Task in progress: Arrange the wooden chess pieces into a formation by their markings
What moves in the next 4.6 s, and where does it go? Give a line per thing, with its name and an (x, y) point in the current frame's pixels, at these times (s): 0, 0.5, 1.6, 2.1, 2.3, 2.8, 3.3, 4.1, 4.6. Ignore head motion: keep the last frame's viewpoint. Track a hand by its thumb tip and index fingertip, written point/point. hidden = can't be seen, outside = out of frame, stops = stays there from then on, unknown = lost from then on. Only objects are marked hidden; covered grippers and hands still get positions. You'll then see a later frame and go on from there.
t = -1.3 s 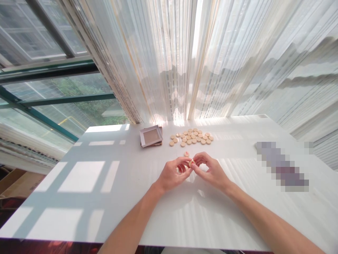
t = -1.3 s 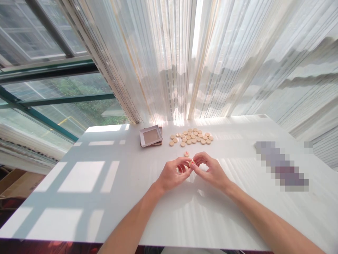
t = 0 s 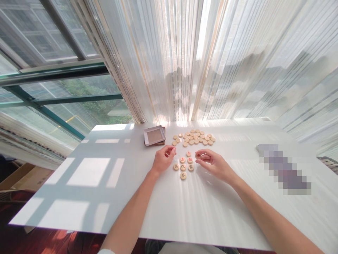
round wooden chess piece with red marking: (198, 157) (196, 171) (192, 176) stops
round wooden chess piece with black marking: (174, 143) (174, 143) (174, 143) (174, 143) (174, 143) (174, 143) (174, 143) (191, 161) (190, 161)
left hand: (175, 149)/(176, 150) (176, 150)/(177, 150) (177, 150)/(177, 151) (177, 150)/(177, 151) (177, 150)/(177, 151) (176, 150)/(177, 150) (175, 146)/(174, 141) (191, 166)/(193, 160) (192, 164)/(192, 160)
right hand: (198, 160)/(196, 155) (198, 172)/(198, 173) (193, 171)/(203, 177) (194, 175)/(204, 179) (194, 174)/(202, 179) (204, 153)/(207, 158) (205, 149)/(206, 153) (196, 163)/(192, 160) (194, 165)/(191, 162)

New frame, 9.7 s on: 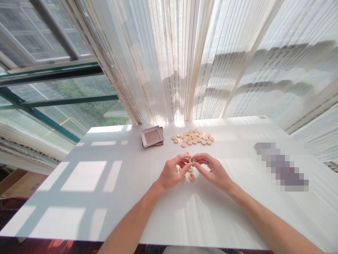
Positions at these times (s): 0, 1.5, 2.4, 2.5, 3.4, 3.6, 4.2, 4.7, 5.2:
left hand: (192, 166)/(193, 158) (192, 167)/(193, 159) (193, 165)/(190, 165) (192, 164)/(190, 165) (193, 168)/(193, 160) (194, 170)/(194, 162) (194, 173)/(197, 165) (195, 170)/(194, 161) (192, 166)/(194, 159)
right hand: (196, 165)/(194, 159) (196, 166)/(194, 160) (193, 171)/(191, 167) (193, 170)/(191, 166) (196, 166)/(194, 162) (195, 165)/(195, 164) (195, 165)/(197, 167) (197, 165)/(195, 163) (197, 166)/(195, 161)

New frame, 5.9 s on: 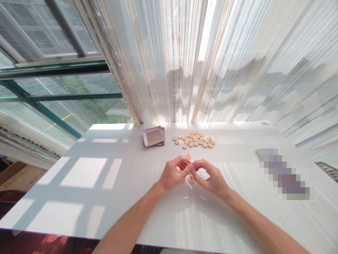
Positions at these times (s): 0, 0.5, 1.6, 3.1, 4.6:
round wooden chess piece with black marking: (192, 166) (192, 165) (195, 168) (195, 164) (195, 192)
left hand: (193, 167)/(192, 165) (191, 167)/(193, 161) (194, 173)/(197, 166) (191, 168)/(194, 160) (175, 153)/(177, 152)
right hand: (194, 172)/(192, 168) (195, 169)/(194, 163) (194, 168)/(196, 167) (195, 169)/(193, 162) (197, 188)/(197, 192)

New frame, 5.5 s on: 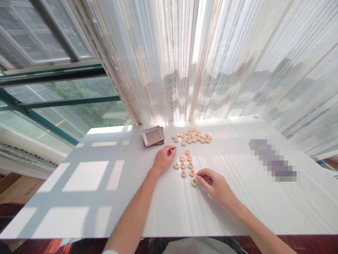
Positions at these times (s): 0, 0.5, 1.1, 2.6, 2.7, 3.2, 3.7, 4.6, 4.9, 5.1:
round wooden chess piece with red marking: hidden hidden hidden (194, 153) (191, 152) (194, 156) (194, 157) (193, 159) stops
left hand: (175, 151)/(176, 149) (175, 150)/(176, 149) (175, 149)/(176, 149) (178, 149)/(180, 149) (184, 151)/(185, 149) (193, 159)/(194, 155) (192, 157)/(192, 157) (192, 161)/(192, 156) stops
right hand: (198, 177)/(197, 178) (199, 177)/(197, 179) (201, 142)/(198, 137) (195, 154)/(194, 153) (194, 154)/(192, 152) (196, 155)/(194, 156) (198, 157)/(196, 156) (196, 161)/(194, 157) stops

